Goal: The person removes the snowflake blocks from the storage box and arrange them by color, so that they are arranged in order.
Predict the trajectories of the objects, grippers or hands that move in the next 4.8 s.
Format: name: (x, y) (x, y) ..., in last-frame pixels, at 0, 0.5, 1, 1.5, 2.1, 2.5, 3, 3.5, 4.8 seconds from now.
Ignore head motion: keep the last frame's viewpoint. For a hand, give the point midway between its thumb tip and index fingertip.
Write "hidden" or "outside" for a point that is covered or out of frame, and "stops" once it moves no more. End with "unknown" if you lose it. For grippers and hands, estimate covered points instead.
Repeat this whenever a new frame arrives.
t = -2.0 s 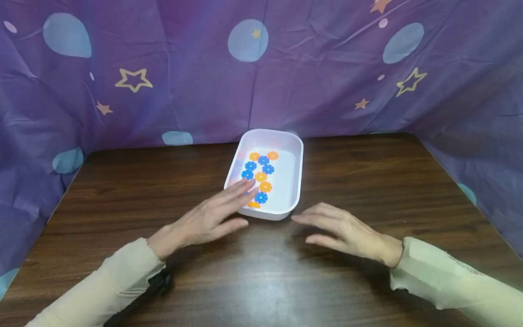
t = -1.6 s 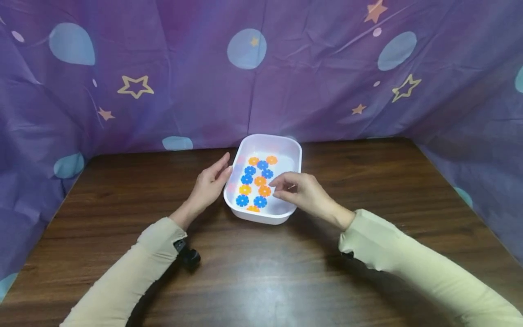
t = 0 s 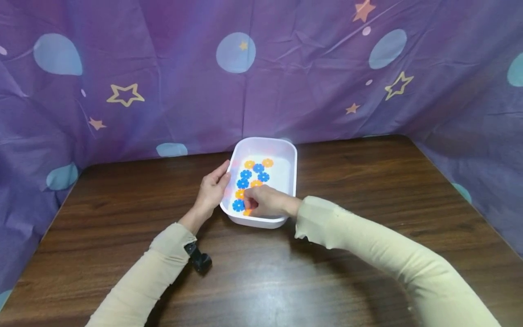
orange snowflake block: (248, 212) (255, 197) (301, 152) (317, 173) stops
right hand: (259, 211) (266, 193) (312, 153) (327, 171) (326, 174) (326, 175) (319, 166) (275, 179) (270, 195)

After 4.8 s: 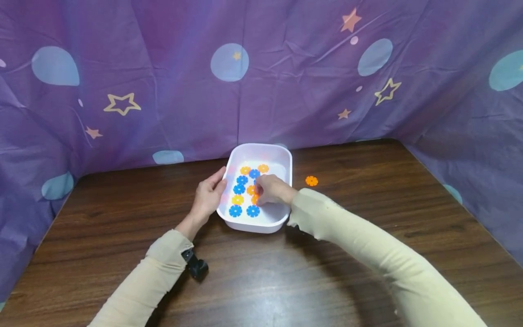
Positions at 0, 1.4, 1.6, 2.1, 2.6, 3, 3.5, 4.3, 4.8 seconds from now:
orange snowflake block: (256, 200) (249, 191) (257, 178) (320, 169) (328, 179) stops
right hand: (266, 199) (260, 188) (268, 176) (329, 168) (337, 177) (336, 179) (335, 177) (265, 178) (247, 195)

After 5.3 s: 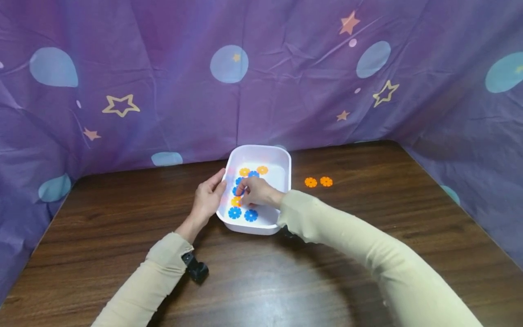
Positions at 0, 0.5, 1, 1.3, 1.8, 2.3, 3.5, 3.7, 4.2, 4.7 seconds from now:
orange snowflake block: (236, 202) (237, 201) (236, 202) (235, 202) (235, 203) (235, 197) (335, 172) (340, 176) stops
right hand: (248, 199) (249, 200) (249, 201) (248, 202) (250, 200) (249, 194) (344, 172) (348, 175) (350, 180) (350, 180)

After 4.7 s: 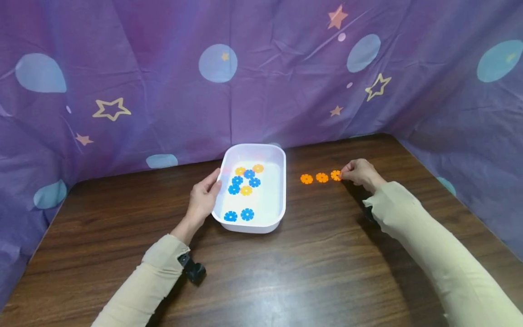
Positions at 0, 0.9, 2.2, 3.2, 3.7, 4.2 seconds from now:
orange snowflake block: (246, 190) (246, 190) (246, 190) (245, 191) (244, 192) (238, 183)
right hand: (346, 176) (315, 162) (253, 184) (256, 190) (254, 189) (249, 180)

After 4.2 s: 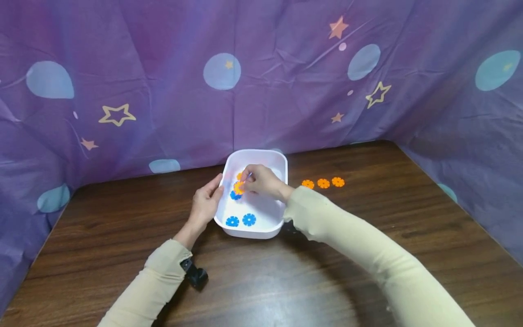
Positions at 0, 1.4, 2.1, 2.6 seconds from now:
orange snowflake block: (239, 188) (350, 176) stops
right hand: (251, 185) (358, 175) (362, 180) (360, 181)

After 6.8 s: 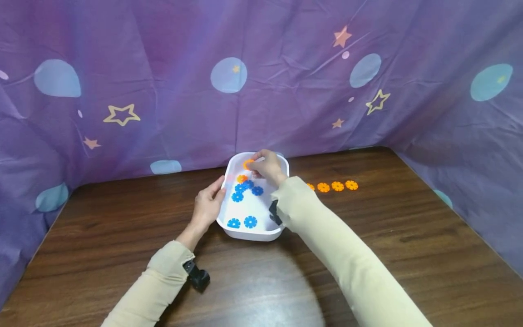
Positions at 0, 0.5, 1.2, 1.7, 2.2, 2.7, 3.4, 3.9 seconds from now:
orange snowflake block: (248, 163) (269, 145) (351, 170) (367, 182) stops
right hand: (259, 164) (280, 145) (358, 169) (372, 181) (373, 184) (373, 184) (326, 148) (270, 141)

